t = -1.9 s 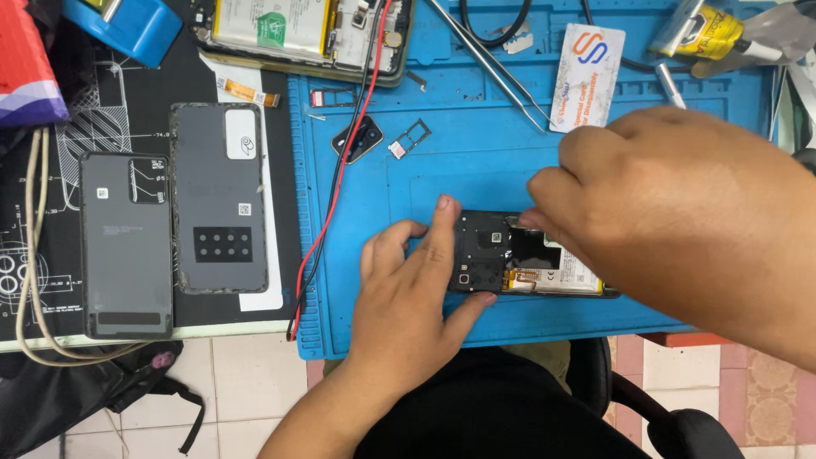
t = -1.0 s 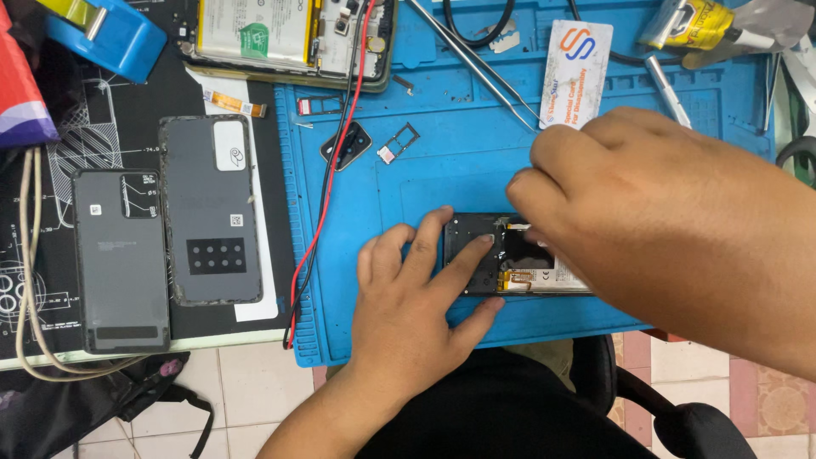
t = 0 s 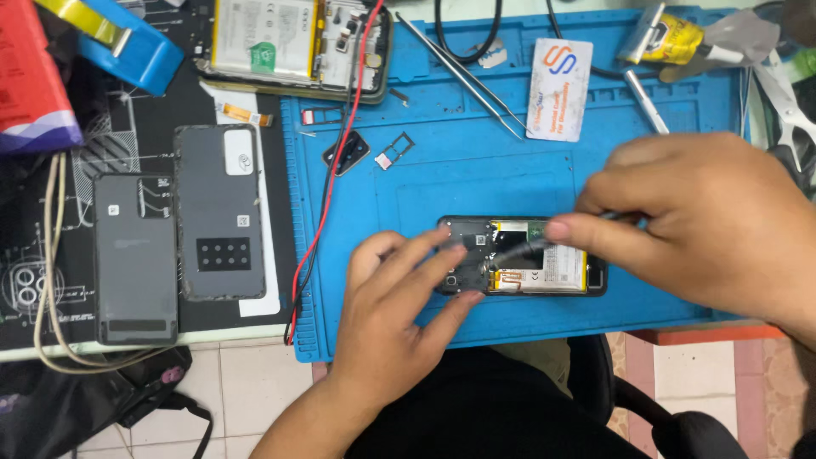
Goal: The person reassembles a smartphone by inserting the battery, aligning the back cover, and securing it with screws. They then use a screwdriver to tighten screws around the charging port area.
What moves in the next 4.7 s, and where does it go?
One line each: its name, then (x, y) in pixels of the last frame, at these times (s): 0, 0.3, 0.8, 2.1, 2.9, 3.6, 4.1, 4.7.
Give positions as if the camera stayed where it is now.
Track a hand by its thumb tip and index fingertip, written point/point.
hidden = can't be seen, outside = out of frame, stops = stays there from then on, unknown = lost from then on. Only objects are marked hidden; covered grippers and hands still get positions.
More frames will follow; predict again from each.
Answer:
silver precision screwdriver: (551, 240) (564, 268) (572, 278) (546, 311) (552, 305) (563, 309) (564, 305) (515, 255)
left hand: (477, 299)/(460, 249) (490, 308)/(479, 288) (484, 306)/(480, 285) (480, 364)/(474, 328) (472, 341)/(465, 326) (472, 337)/(462, 324) (472, 332)/(464, 320) (468, 306)/(382, 200)
right hand: (556, 236)/(594, 225) (579, 256)/(592, 263) (586, 269)/(593, 276) (560, 316)/(560, 292) (567, 299)/(570, 295) (579, 321)/(591, 290) (579, 322)/(592, 284) (537, 279)/(553, 251)

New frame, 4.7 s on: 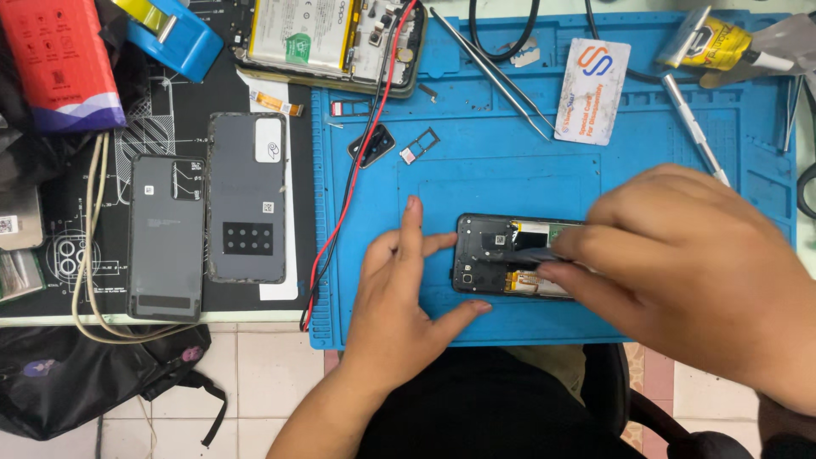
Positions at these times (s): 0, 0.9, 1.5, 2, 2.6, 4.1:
silver precision screwdriver: (535, 256) hidden hidden hidden hidden (583, 273)
left hand: (483, 305)/(405, 194) (482, 300)/(413, 198) (484, 298)/(415, 202) (482, 296)/(418, 202) (474, 296)/(417, 203) (503, 298)/(493, 280)
right hand: (557, 283)/(576, 254) (508, 286)/(504, 272) (552, 289)/(516, 264) (525, 289)/(507, 252) (499, 268)/(526, 249) (596, 283)/(599, 266)

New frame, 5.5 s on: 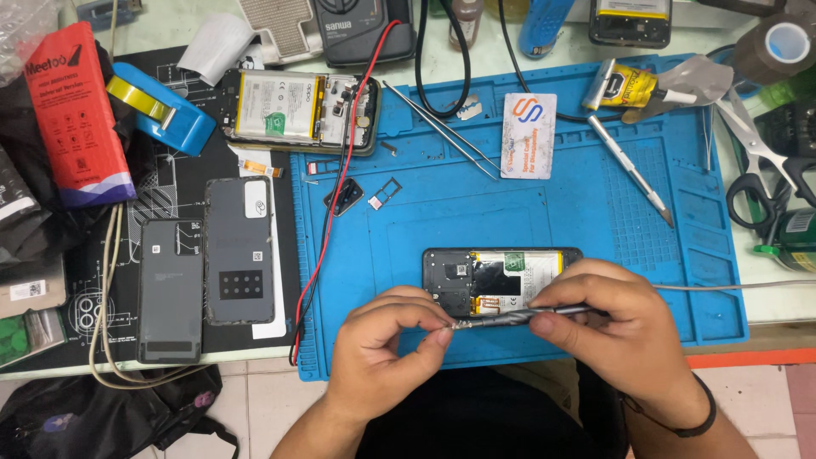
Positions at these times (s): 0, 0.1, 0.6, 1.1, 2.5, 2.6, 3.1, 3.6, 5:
silver precision screwdriver: (525, 316) (527, 322) (550, 301) (562, 305) hidden hidden hidden hidden (519, 321)
left hand: (447, 338)/(442, 329) (449, 344)/(445, 335) (449, 347)/(449, 344) (444, 364)/(424, 321) (443, 326)/(384, 241) (439, 325)/(385, 241) (445, 324)/(384, 243) (443, 323)/(382, 245) (444, 338)/(431, 331)
right hand: (535, 325)/(538, 304) (538, 333)/(540, 310) (561, 300)/(560, 280) (579, 310)/(572, 292) (474, 350)/(459, 335) (482, 342)/(461, 330) (502, 324)/(483, 313) (469, 330)/(458, 317) (546, 345)/(547, 315)

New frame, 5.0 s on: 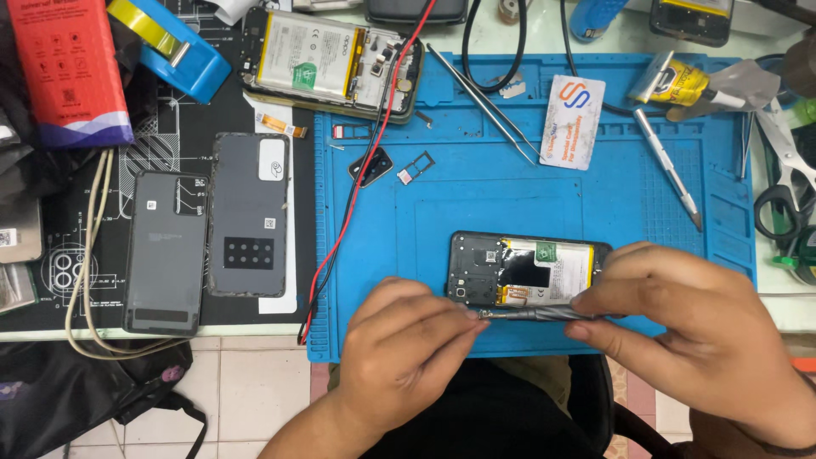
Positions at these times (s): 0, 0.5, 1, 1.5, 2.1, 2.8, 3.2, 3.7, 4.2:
silver precision screwdriver: (555, 314) (557, 318) (543, 318) (598, 305) (535, 309) hidden hidden (514, 311) hidden
left hand: (480, 326)/(472, 317) (474, 335)/(470, 320) (463, 339)/(462, 329) (479, 350)/(417, 235) (478, 314)/(417, 219) stops
right hand: (582, 340)/(587, 309) (578, 335)/(583, 310) (557, 332)/(560, 311) (620, 323)/(626, 299) (561, 337)/(560, 311) (563, 332)/(530, 305) (543, 346)/(517, 302) (567, 329)/(565, 319) (584, 352)/(574, 327)

